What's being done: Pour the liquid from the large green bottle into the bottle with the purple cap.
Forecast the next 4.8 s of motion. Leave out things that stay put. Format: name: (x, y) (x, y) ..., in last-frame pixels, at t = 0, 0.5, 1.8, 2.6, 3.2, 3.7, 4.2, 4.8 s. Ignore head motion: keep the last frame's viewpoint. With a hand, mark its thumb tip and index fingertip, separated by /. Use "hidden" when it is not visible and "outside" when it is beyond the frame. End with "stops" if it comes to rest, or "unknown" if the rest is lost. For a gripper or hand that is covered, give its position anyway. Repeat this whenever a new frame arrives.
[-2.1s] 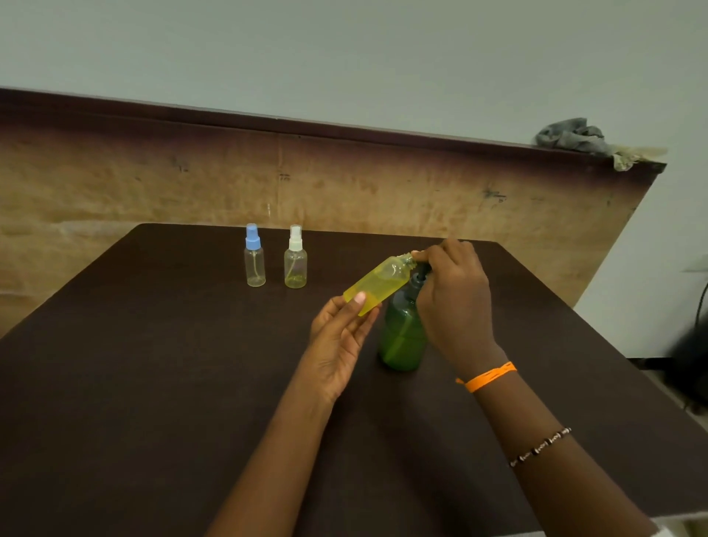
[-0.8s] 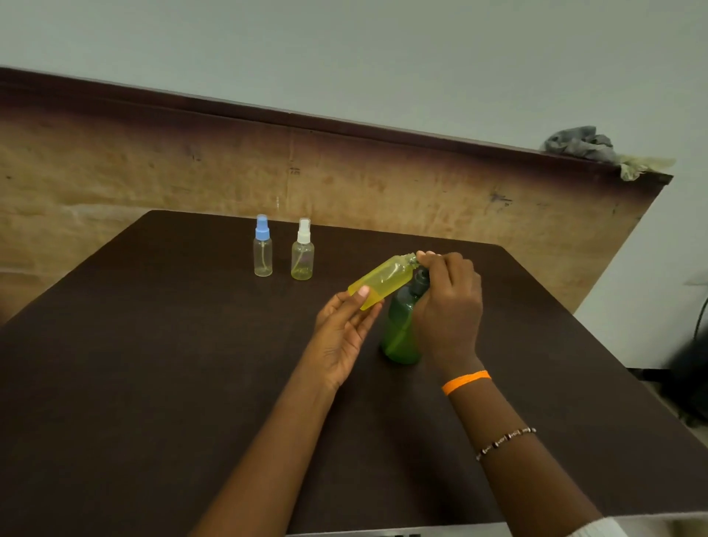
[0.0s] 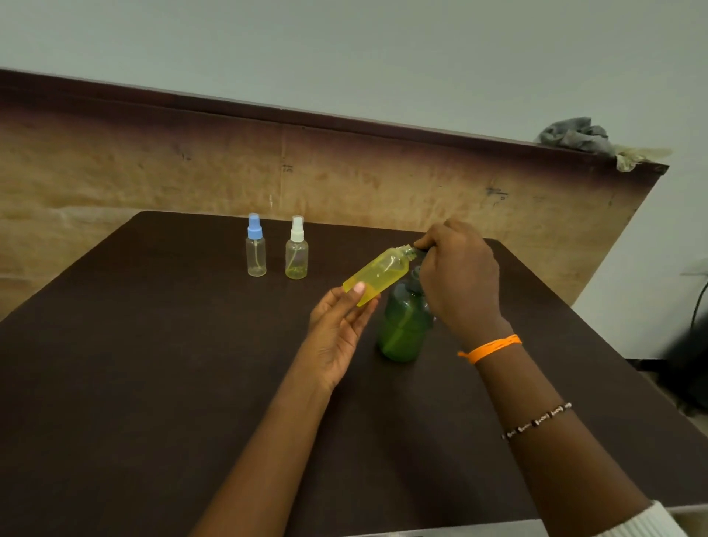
right hand: (440, 244)/(424, 244) (437, 248)/(421, 245) (435, 256)/(422, 254) (432, 257)/(422, 263) (436, 254)/(425, 260) (442, 250)/(427, 253) (439, 251)/(424, 253) (438, 254)/(423, 252)

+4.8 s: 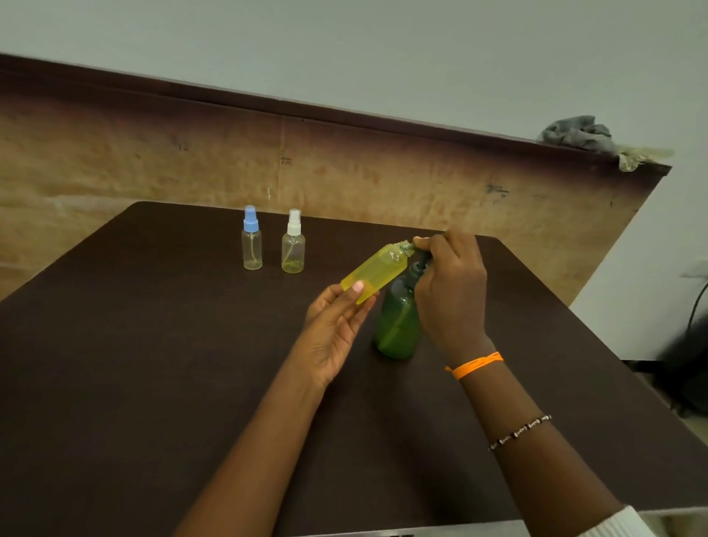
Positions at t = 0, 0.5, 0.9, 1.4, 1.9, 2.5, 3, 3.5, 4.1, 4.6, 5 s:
right hand: (435, 249)/(420, 247) (435, 251)/(424, 251) (436, 253)/(423, 248) (436, 252)/(419, 246) (434, 252)/(422, 248) (427, 255)/(416, 258) (426, 256)/(412, 260) (430, 257)/(416, 256) (435, 249)/(419, 246) (437, 254)/(420, 240) (444, 257)/(425, 228)

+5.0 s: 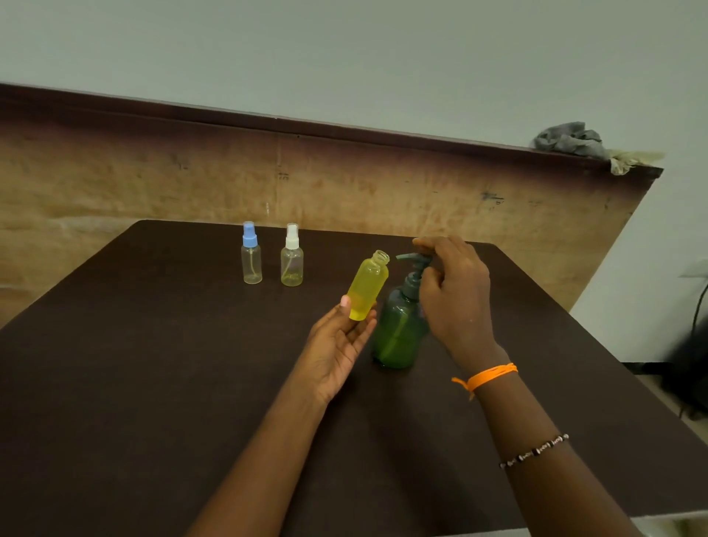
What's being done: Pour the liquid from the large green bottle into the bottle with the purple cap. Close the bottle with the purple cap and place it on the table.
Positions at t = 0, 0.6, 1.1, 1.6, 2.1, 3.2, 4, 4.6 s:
slim clear bottle of yellow liquid: (367, 287) (356, 282) (356, 281) (360, 281) (361, 280) (366, 279) (369, 275) (354, 268)
purple spray cap with tube: hidden (431, 320) (451, 310) (463, 216) (415, 216) (384, 230) (383, 241) (370, 217)
left hand: (348, 296)/(366, 295) (340, 293)/(363, 295) (339, 291)/(362, 292) (342, 291)/(363, 292) (342, 290)/(364, 292) (346, 285)/(370, 290) (350, 288)/(364, 283) (335, 280)/(359, 279)
right hand: (437, 267)/(417, 240) (434, 322)/(421, 298) (443, 312)/(448, 302) (447, 229)/(450, 200) (416, 228)/(396, 213) (367, 243)/(377, 236) (356, 219)/(391, 236) (349, 234)/(364, 233)

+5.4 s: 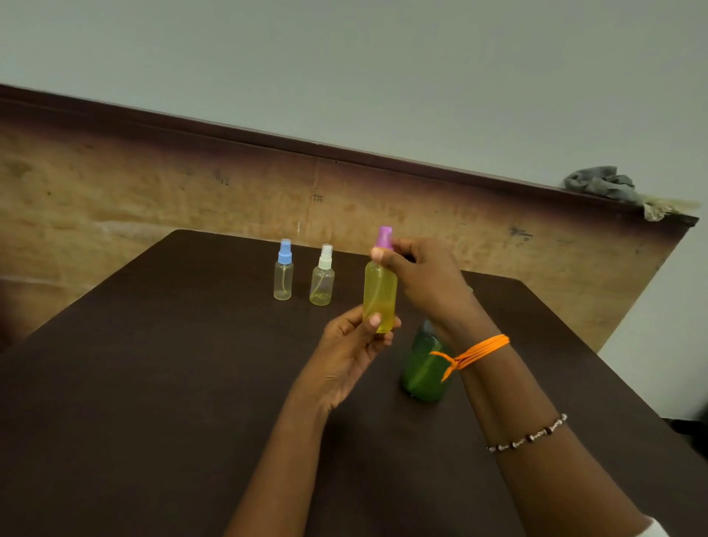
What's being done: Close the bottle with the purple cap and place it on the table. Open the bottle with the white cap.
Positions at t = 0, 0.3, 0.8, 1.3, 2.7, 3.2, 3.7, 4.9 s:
slim clear bottle of yellow liquid: (381, 296) (368, 291) (337, 285) (357, 289) hidden (361, 287) stops
purple spray cap with tube: (384, 241) (378, 243) (363, 249) (364, 263) stops
wider clear plastic bottle: (322, 286) (322, 286) (322, 286) (322, 286) (356, 293) (394, 328) (378, 321) (392, 323)
white spray cap with tube: (325, 257) (325, 257) (325, 257) (325, 257) (393, 258) (430, 282) (420, 288) (513, 250)
left hand: (389, 317)/(397, 309) (382, 315)/(378, 294) (339, 318)/(333, 279) (315, 303)/(319, 291) (362, 317)/(344, 286) (392, 338)/(395, 336) (390, 353)/(365, 314) (376, 341)/(385, 329)
right hand: (372, 246)/(369, 257) (365, 249)/(369, 269) (339, 281)/(342, 270) (355, 285)/(363, 280) (349, 268)/(381, 258) (403, 272)/(439, 315) (396, 275)/(418, 293) (495, 271)/(485, 246)

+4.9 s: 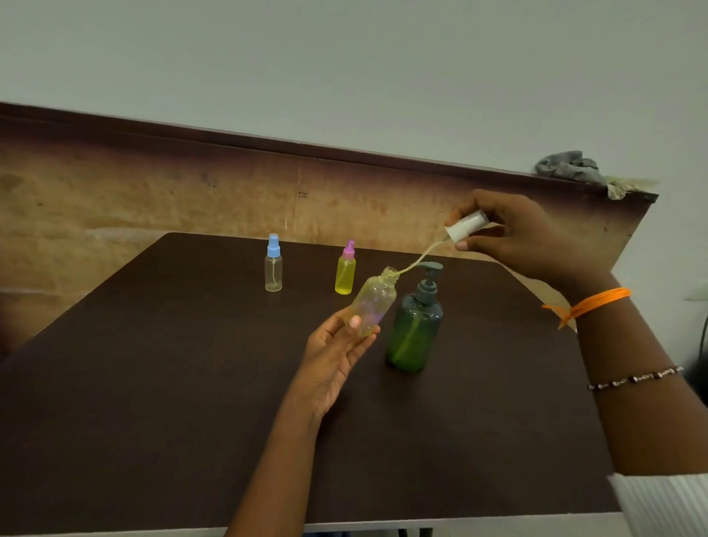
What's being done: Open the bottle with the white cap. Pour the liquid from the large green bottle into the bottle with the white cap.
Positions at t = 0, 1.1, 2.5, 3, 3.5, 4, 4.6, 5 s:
wider clear plastic bottle: (373, 302) (372, 302) (381, 298) (385, 291) (387, 287) stops
white spray cap with tube: (467, 226) (441, 360) stops
left hand: (359, 317)/(367, 307) (363, 319)/(365, 308) (371, 312)/(375, 300) (370, 300)/(372, 288) (365, 296)/(370, 286) (366, 292)/(366, 289) (372, 291)/(368, 290) (362, 293)/(367, 294)
right hand: (457, 248)/(447, 226) (433, 361)/(444, 348) (448, 283)/(428, 259) (446, 271)/(428, 260) (434, 279)/(426, 265) (437, 274)/(426, 268) stops

